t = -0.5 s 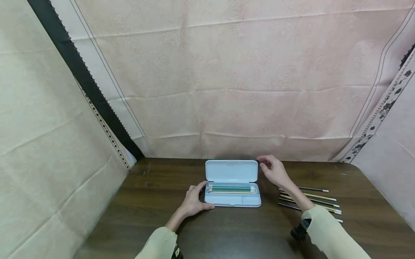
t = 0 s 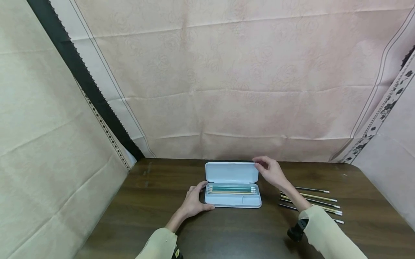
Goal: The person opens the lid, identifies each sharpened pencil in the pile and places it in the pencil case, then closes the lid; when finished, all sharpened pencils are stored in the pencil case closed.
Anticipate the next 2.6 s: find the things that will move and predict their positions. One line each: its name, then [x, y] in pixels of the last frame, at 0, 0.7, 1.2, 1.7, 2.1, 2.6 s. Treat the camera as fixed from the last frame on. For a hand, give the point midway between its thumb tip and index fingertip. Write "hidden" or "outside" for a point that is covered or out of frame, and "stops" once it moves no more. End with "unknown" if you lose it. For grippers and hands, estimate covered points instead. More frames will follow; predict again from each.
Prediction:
light blue pencil case lid: [231, 172] [231, 178] [231, 183] [232, 186] stops
left hand: [210, 193] [210, 194] [209, 193] [209, 194] [201, 186] [211, 191]
right hand: [253, 163] [253, 173] [253, 183] [252, 188] [253, 190] [253, 193]

